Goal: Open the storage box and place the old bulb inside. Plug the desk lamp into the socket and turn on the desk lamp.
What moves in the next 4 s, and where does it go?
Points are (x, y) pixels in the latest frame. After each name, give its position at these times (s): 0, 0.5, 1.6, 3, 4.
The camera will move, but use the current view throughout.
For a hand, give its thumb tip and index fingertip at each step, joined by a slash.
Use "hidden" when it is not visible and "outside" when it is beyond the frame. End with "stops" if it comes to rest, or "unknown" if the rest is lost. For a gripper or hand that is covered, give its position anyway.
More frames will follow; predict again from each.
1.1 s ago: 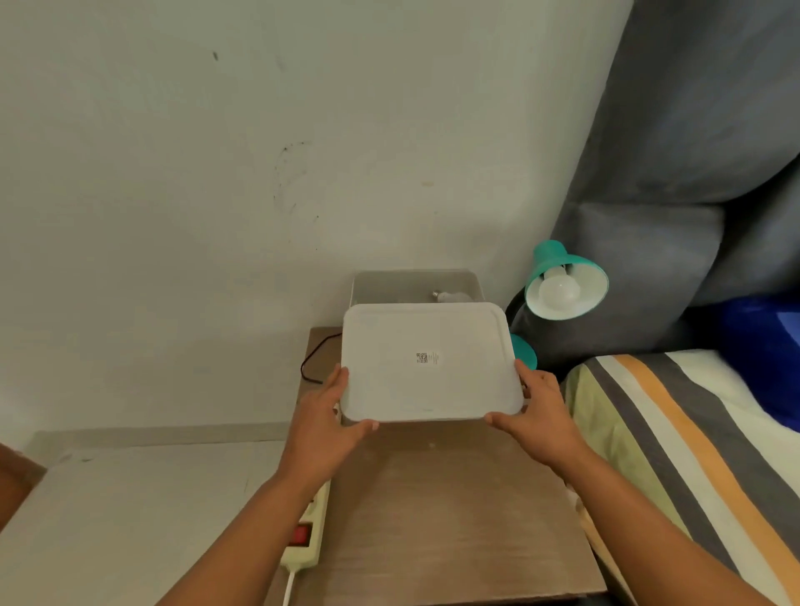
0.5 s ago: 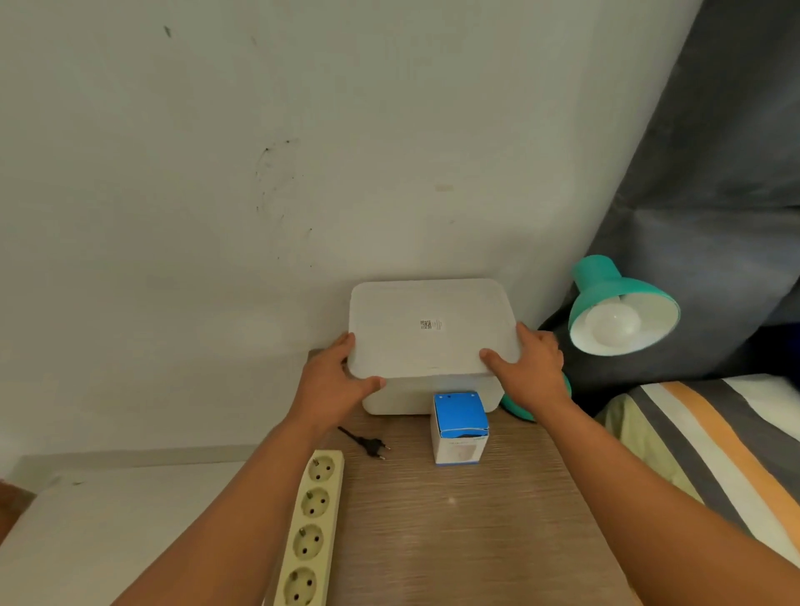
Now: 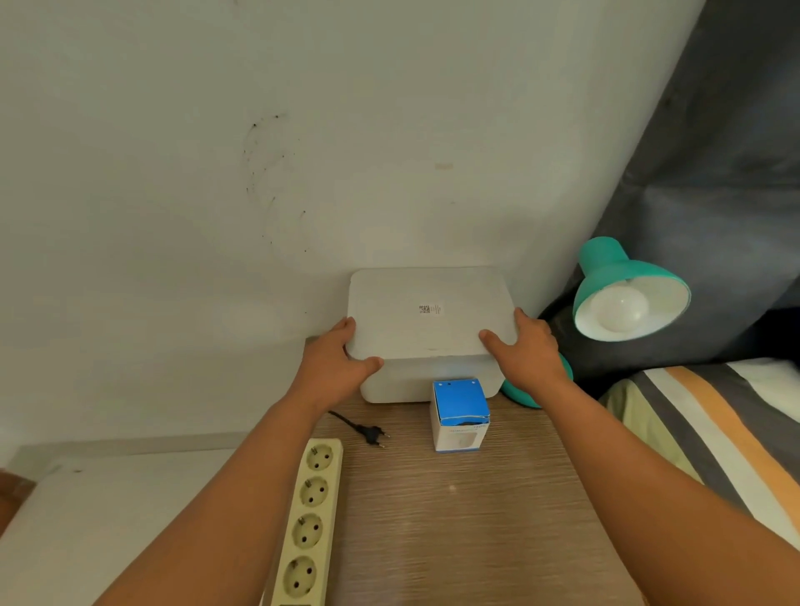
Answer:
black lamp plug: (371, 435) (371, 435) (371, 435) (310, 446) (314, 457)
left hand: (379, 359)/(347, 318) (381, 353)/(349, 315) (333, 516)/(290, 468) (329, 524)/(286, 478) (331, 524)/(288, 476)
right hand: (482, 328)/(519, 309) (484, 328)/(520, 307) (373, 441)/(374, 413) (316, 447)/(307, 446) (307, 455)/(313, 453)

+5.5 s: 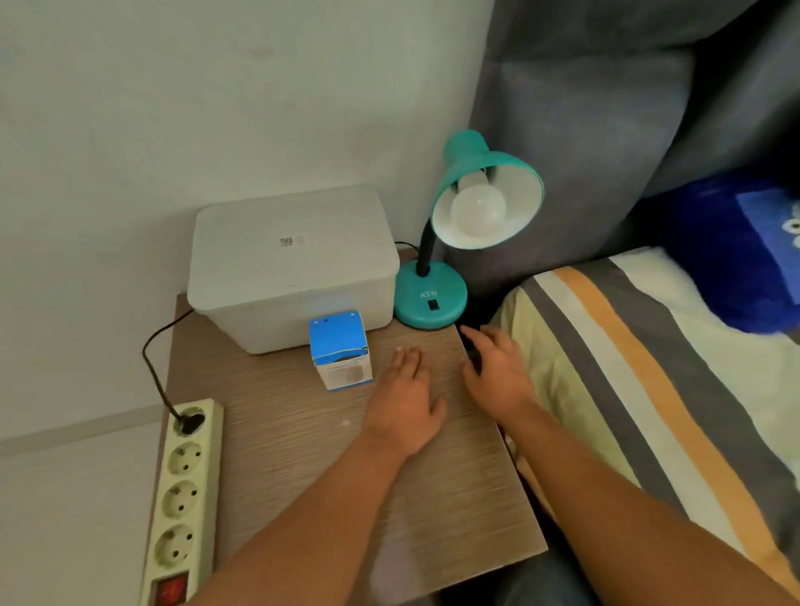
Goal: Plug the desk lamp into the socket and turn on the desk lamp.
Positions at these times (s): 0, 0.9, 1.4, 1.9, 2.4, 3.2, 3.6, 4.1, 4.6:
left hand: (445, 389)/(426, 343) (445, 378)/(423, 336) (447, 368)/(416, 314) (446, 366)/(417, 315) (448, 364)/(417, 314) (446, 366)/(418, 312) (444, 366)/(417, 311) (442, 369)/(417, 313) (451, 373)/(418, 314)
right hand: (465, 360)/(465, 326) (434, 340)/(437, 300) (434, 340)/(437, 300) (432, 341)/(435, 301) (432, 337)/(436, 301) (433, 339)/(437, 297) (429, 340)/(435, 297) (424, 343)/(431, 301) (430, 348)/(433, 296)

